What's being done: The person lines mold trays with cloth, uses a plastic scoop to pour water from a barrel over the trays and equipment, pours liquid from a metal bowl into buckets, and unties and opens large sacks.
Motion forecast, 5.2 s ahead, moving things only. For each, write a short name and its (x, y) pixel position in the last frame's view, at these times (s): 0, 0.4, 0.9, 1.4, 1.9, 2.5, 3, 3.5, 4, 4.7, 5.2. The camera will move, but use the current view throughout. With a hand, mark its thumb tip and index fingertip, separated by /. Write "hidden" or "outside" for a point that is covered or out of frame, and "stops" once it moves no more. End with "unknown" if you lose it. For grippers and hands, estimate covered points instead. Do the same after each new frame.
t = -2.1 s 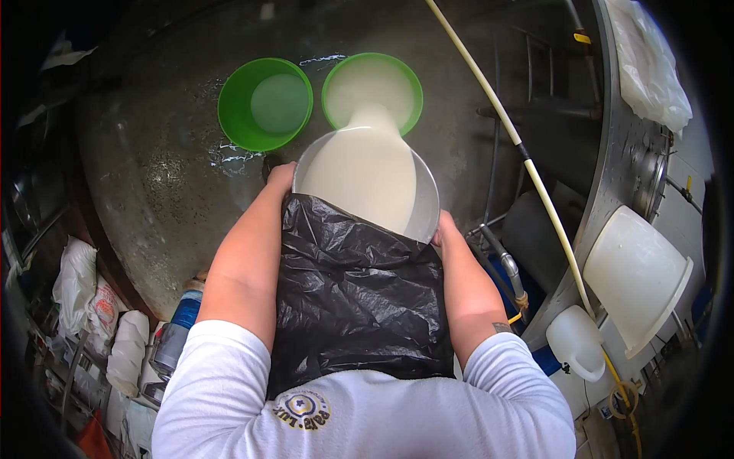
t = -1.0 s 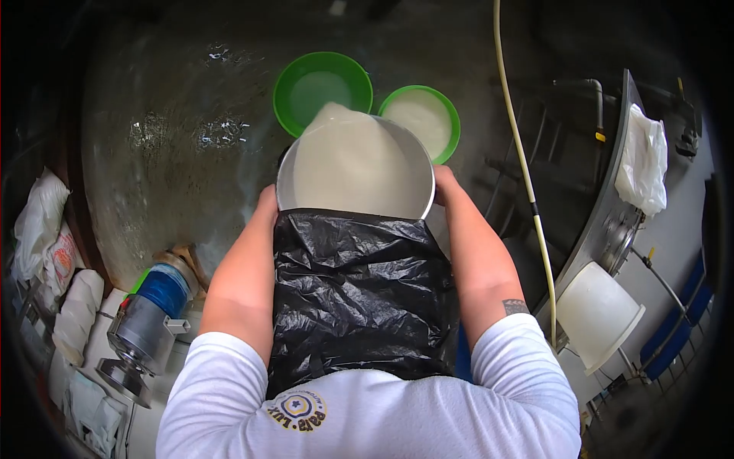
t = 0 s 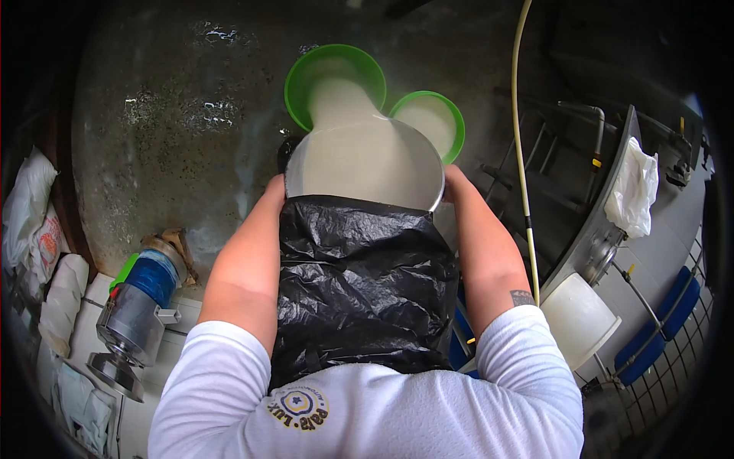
large metal pot: (365, 170) (368, 170) (373, 169) (373, 163) (373, 158) (374, 153) (375, 149) (380, 146) (411, 155) (376, 199) (399, 242)
left hand: (295, 171)/(302, 176) (299, 171)/(304, 176) (302, 168)/(307, 174) (302, 165)/(308, 171) (299, 163)/(305, 169) (297, 158)/(304, 165) (297, 155)/(304, 162) (302, 155)/(309, 163) (317, 162)/(323, 171) (308, 157)/(311, 167) (351, 252)/(343, 236)
right hand: (423, 167)/(422, 171) (428, 165)/(426, 172) (431, 169)/(429, 178) (431, 164)/(431, 173) (436, 166)/(442, 174) (439, 163)/(448, 168) (440, 159)/(448, 165) (443, 157)/(451, 164) (464, 153)/(473, 159) (459, 202)/(441, 212) (391, 283)/(392, 276)

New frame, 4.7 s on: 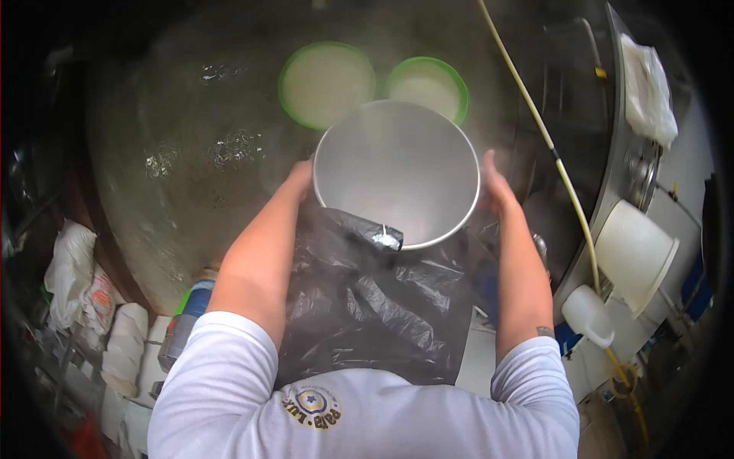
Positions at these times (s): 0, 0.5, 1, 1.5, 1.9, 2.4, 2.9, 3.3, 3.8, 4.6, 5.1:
large metal pot: (396, 174) (434, 214) (487, 212) (487, 212) (487, 212) (487, 212) (487, 212) hidden hidden hidden hidden
white plastic jug scoop: (588, 316) (588, 316) (588, 316) (588, 316) (588, 316) (590, 328) (212, 360) (65, 299) hidden hidden hidden
left hand: (321, 154)/(329, 164) (379, 230)/(370, 217) (393, 294)/(386, 279) (382, 409)/(366, 396) (354, 438)/(337, 426) (287, 440)/(275, 427) (148, 400)/(146, 384) (107, 366)/(104, 359) (36, 290)/(41, 287) unknown
right hand: (478, 155)/(465, 171) (438, 258)/(439, 253) (447, 259)/(444, 254) (440, 349)/(439, 351) (577, 343)/(572, 346) (603, 334)/(597, 329) (268, 410)/(259, 385) (73, 338)/(64, 305) unknown

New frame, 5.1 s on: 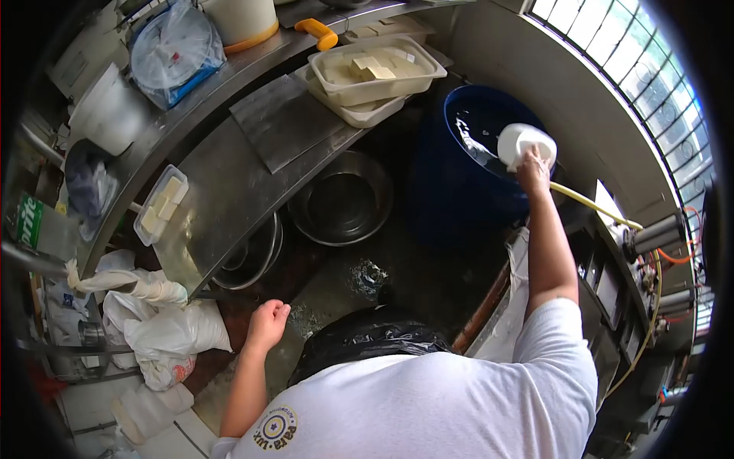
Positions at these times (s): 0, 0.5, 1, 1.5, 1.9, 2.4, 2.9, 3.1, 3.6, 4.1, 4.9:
white plastic jug scoop: (525, 148) (496, 164) (482, 137) (377, 171) (368, 149) (506, 141) (472, 157) (472, 157) (497, 117) (437, 217) (343, 196)
left hand: (288, 308)/(283, 308) (302, 276)/(297, 282) (310, 252)/(299, 251) (317, 212)/(313, 217) (278, 223)/(278, 224) (254, 330)/(258, 337) (266, 273)/(266, 276) (274, 258)/(272, 262) (279, 288)/(274, 291) (306, 181)/(296, 158) (314, 179)/(307, 157)
right hand: (522, 168)/(525, 155) (488, 167)/(489, 165) (484, 128)/(489, 131) (339, 160)/(337, 146) (324, 156)/(323, 142) (498, 156)/(495, 147) (474, 165)/(475, 162) (469, 158)/(471, 157) (513, 99)/(520, 105) (445, 206)/(455, 208) (360, 164)/(356, 169)

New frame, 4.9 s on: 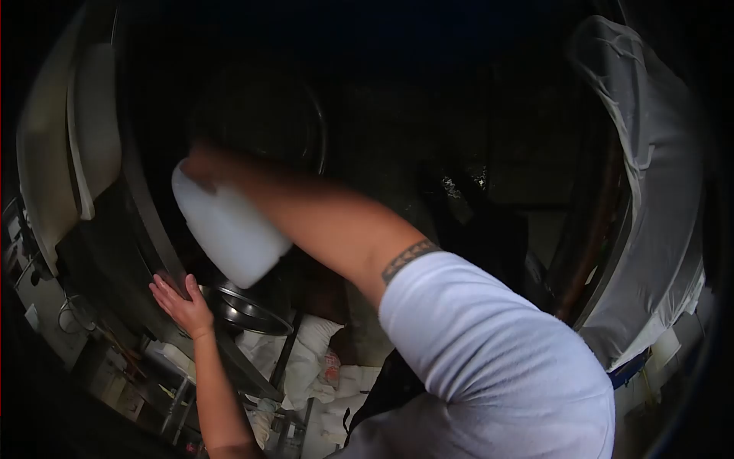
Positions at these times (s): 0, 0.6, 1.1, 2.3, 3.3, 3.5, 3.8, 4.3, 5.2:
white plastic jug scoop: (233, 224) (189, 157) hidden hidden hidden hidden outside outside outside
left hand: (188, 276)/(156, 275) (188, 278)/(152, 282) (183, 289)/(148, 292) (179, 297)/(147, 298) (188, 317)/(152, 313) (230, 359)/(200, 363) (295, 407)/(296, 402) (323, 425)/(329, 417) (331, 424)/(333, 418)

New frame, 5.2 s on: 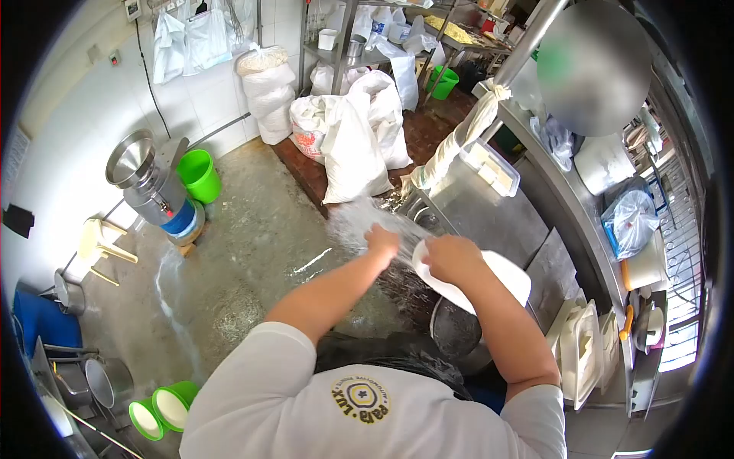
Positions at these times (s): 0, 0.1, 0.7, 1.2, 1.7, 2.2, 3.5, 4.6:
white plastic jug scoop: (476, 279) (478, 262) (532, 370) (521, 456) (544, 399) hidden hidden hidden
left hand: (391, 238)/(382, 230) (372, 227)/(369, 223) (295, 261)/(295, 260) (310, 253)/(310, 251) (301, 228)/(299, 225) (172, 56)/(231, 29) (215, 60)/(213, 62) (230, 37)/(227, 41)
right hand: (431, 264)/(437, 256) (430, 250)/(437, 243) (556, 349)/(569, 340) (532, 404)/(534, 408) (394, 258)/(390, 251) (358, 94)/(284, 26) (258, 58)/(261, 59) (275, 36)/(278, 40)

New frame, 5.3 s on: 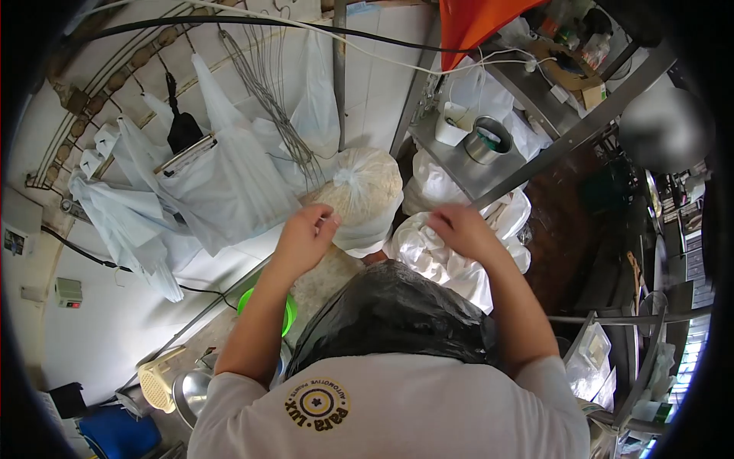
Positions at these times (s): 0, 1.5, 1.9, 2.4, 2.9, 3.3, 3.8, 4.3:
long black plastic strip: hidden hidden (311, 97) (338, 120) (553, 146) (544, 177) (353, 163) (334, 131)
small white plastic bag: (317, 112) (313, 127) (319, 148) (324, 137) (334, 152) (344, 153) (334, 158) (324, 166)
left hand: (336, 220)/(330, 214) (322, 260)/(314, 247) (316, 137)/(300, 109) (325, 158)/(298, 164) (326, 162)/(302, 159) (329, 158)/(309, 147) (309, 157)/(300, 154) (319, 126)/(332, 107)
right hand: (430, 221)/(436, 221) (320, 110)/(327, 108) (313, 108)/(310, 108) (393, 106)/(380, 105) unknown

